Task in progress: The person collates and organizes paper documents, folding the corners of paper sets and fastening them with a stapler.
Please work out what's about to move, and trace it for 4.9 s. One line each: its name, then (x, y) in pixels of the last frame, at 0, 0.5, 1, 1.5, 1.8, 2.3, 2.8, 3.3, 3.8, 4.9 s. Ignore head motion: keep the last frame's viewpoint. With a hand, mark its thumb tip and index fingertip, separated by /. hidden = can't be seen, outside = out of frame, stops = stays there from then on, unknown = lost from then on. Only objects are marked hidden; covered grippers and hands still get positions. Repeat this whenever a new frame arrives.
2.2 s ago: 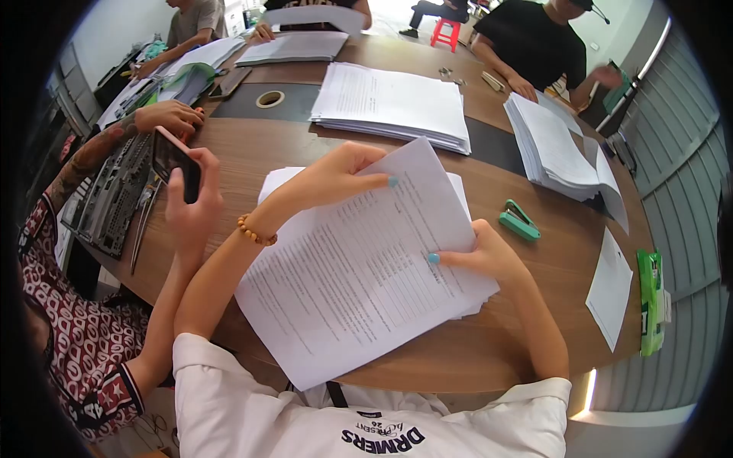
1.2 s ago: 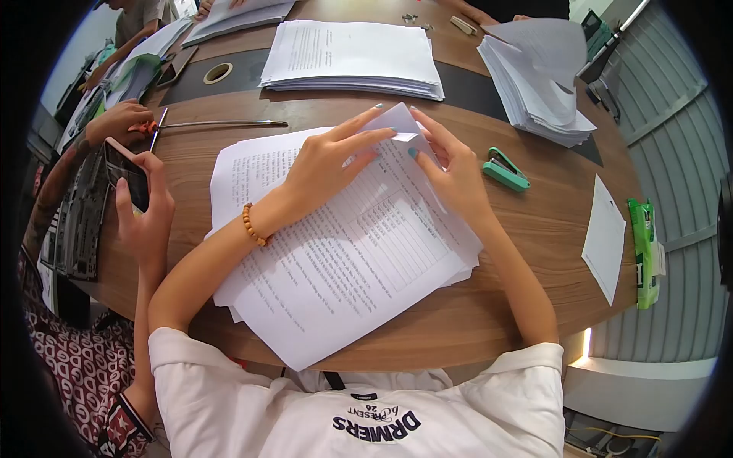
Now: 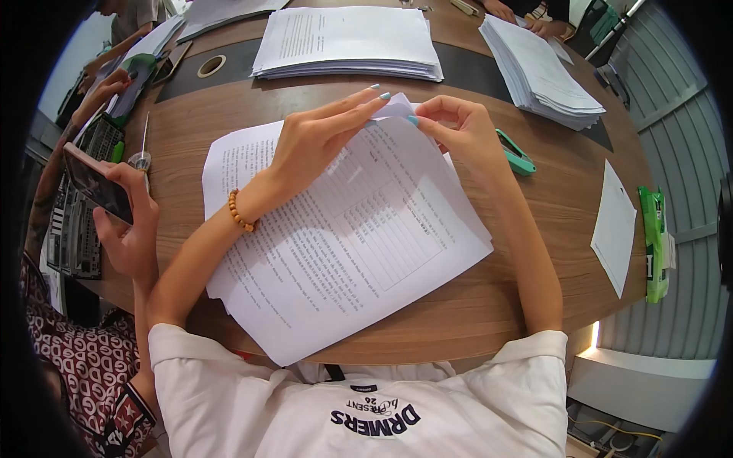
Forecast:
set of printed paper sheets: (349, 231) (352, 232) (353, 229) (340, 238) (323, 250) (335, 246) (340, 252) (338, 251) (325, 250) (326, 253)
left hand: (365, 129)/(384, 106) (369, 119)/(381, 107) (374, 123)/(375, 114) (375, 127)/(379, 119) (379, 129)/(385, 112) (375, 130)/(378, 117) (372, 120)/(373, 122) stops
right hand: (416, 122)/(414, 116) (420, 123)/(410, 123) (419, 115)/(404, 119) (418, 119)/(403, 124) (417, 122)/(402, 127) (415, 123)/(404, 129) (423, 121)/(419, 127) (422, 123)/(414, 127) (416, 112)/(408, 127) (435, 116)/(423, 126)

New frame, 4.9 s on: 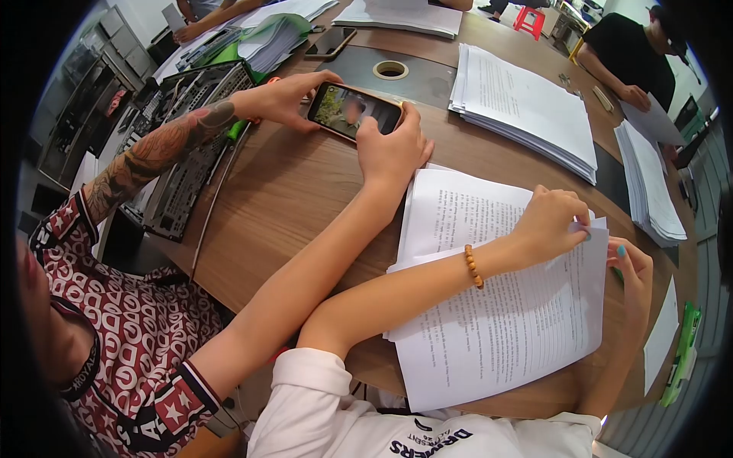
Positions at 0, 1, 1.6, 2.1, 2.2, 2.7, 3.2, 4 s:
set of printed paper sheets: (504, 318) (506, 312) (519, 309) (520, 306) (524, 308) (541, 301) (562, 290) (567, 300)
left hand: (584, 235)/(583, 229) (582, 236)/(582, 230) (586, 236)/(588, 230) (585, 245)/(592, 241) (587, 241)/(592, 236) (586, 218)/(591, 209) (562, 232)/(561, 225) (567, 243)/(587, 248)
right hand: (619, 247)/(604, 246) (621, 247)/(606, 249) (621, 239)/(614, 232) (599, 245)/(590, 244) (603, 246)/(594, 244) (600, 272)/(590, 260) (629, 258)/(619, 245) (642, 249)/(617, 254)

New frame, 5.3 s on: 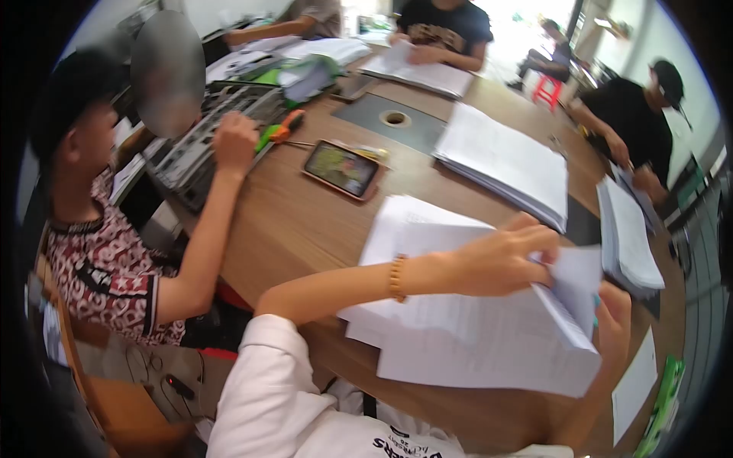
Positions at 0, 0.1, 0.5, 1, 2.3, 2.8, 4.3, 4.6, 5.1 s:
set of printed paper sheets: (493, 315) (489, 303) (514, 274) (545, 169) (512, 195) (509, 203) (501, 216) (500, 204) (514, 200)
left hand: (534, 285)/(540, 284) (545, 268)/(542, 266) (562, 239)/(593, 208) (429, 142)/(396, 74) (420, 210)/(428, 191) (438, 223)/(443, 207) (417, 232)/(426, 218) (417, 227)/(428, 212) (416, 224)/(421, 215)
right hand: (590, 297)/(584, 299) (582, 296)/(577, 292) (604, 308)/(600, 295) (642, 278)/(646, 265) (584, 267)/(596, 249) (579, 277)/(593, 258) (551, 279)/(561, 263) (563, 284)/(575, 262) (555, 273)/(561, 258)

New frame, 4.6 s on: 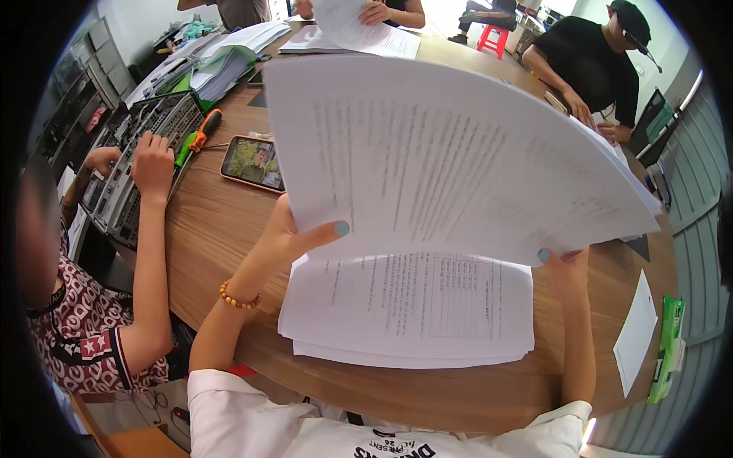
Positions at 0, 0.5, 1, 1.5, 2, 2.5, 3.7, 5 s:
set of printed paper sheets: (441, 166) (459, 158) (467, 286) (417, 312) (395, 305) (388, 306) (397, 313) (404, 315)
left hand: (336, 218)/(347, 196) (338, 213)/(344, 200) (244, 270)/(263, 214) (388, 223)/(407, 210) (375, 217)/(388, 215) (378, 218)/(384, 215) (382, 222)/(387, 225) (382, 220)/(390, 227)
right hand: (540, 248)/(550, 220) (528, 237)/(533, 218) (562, 266)/(553, 246) (487, 259)/(480, 243) (393, 195)/(373, 165) (387, 198)/(374, 183) stops

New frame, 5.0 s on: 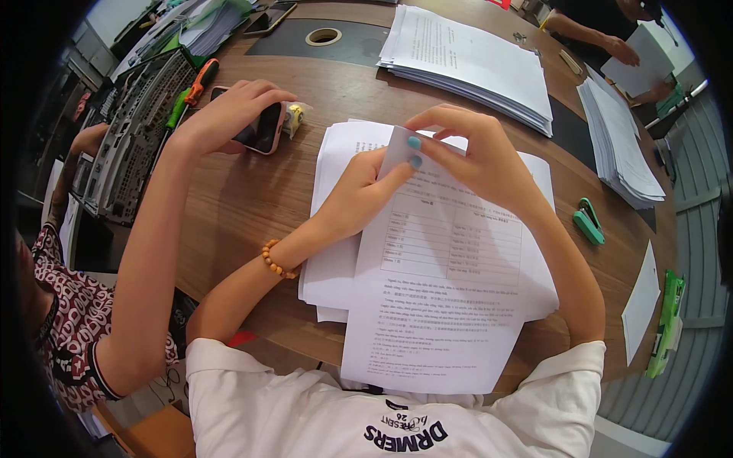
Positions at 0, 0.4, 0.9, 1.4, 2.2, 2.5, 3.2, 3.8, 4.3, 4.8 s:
set of printed paper sheets: (441, 273) (442, 272) (450, 268) (435, 304) (429, 306) (424, 307) (419, 305) (419, 307) (421, 308) (427, 289)
teal stapler: (588, 222) (588, 222) (588, 223) (597, 176) (493, 221) (483, 228) (487, 234) (473, 229) (472, 222) (589, 170)
left hand: (416, 167)/(421, 175) (421, 167)/(421, 181) (416, 169)/(412, 186) (433, 227)/(449, 215) (427, 225)/(446, 209) (432, 225)/(431, 215) (429, 224)/(434, 214) (430, 224)/(435, 214) (441, 240)/(433, 215) (425, 207)/(418, 197)
right hand: (425, 142)/(409, 129) (420, 138)/(413, 136) (592, 225)/(594, 192) (607, 202)/(596, 154) (499, 237)/(496, 193) (495, 241)/(490, 201) (495, 248)/(494, 205) (490, 236)/(489, 208) (480, 239)/(484, 201) (582, 182)/(590, 162)

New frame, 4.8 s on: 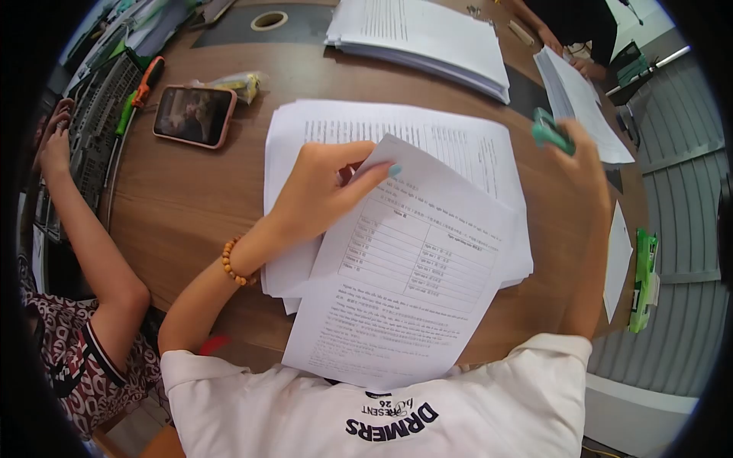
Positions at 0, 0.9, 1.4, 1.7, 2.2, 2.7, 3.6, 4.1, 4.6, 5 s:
set of printed paper sheets: (395, 266) (458, 104) outside (422, 8) (428, 22) (423, 27) stops
teal stapler: (552, 133) hidden hidden (564, 188) stops
smartphone in pink case: (194, 116) (194, 116) (194, 116) (194, 116) (194, 116) (194, 116) (194, 116) (194, 116) (194, 116) (239, 92)
left hand: (384, 181)/(375, 171) outside unknown
right hand: (546, 145)/(552, 125) (575, 125)/(566, 109) outside (444, 19)/(426, 10) (436, 44)/(418, 30) (435, 39)/(430, 14) unknown

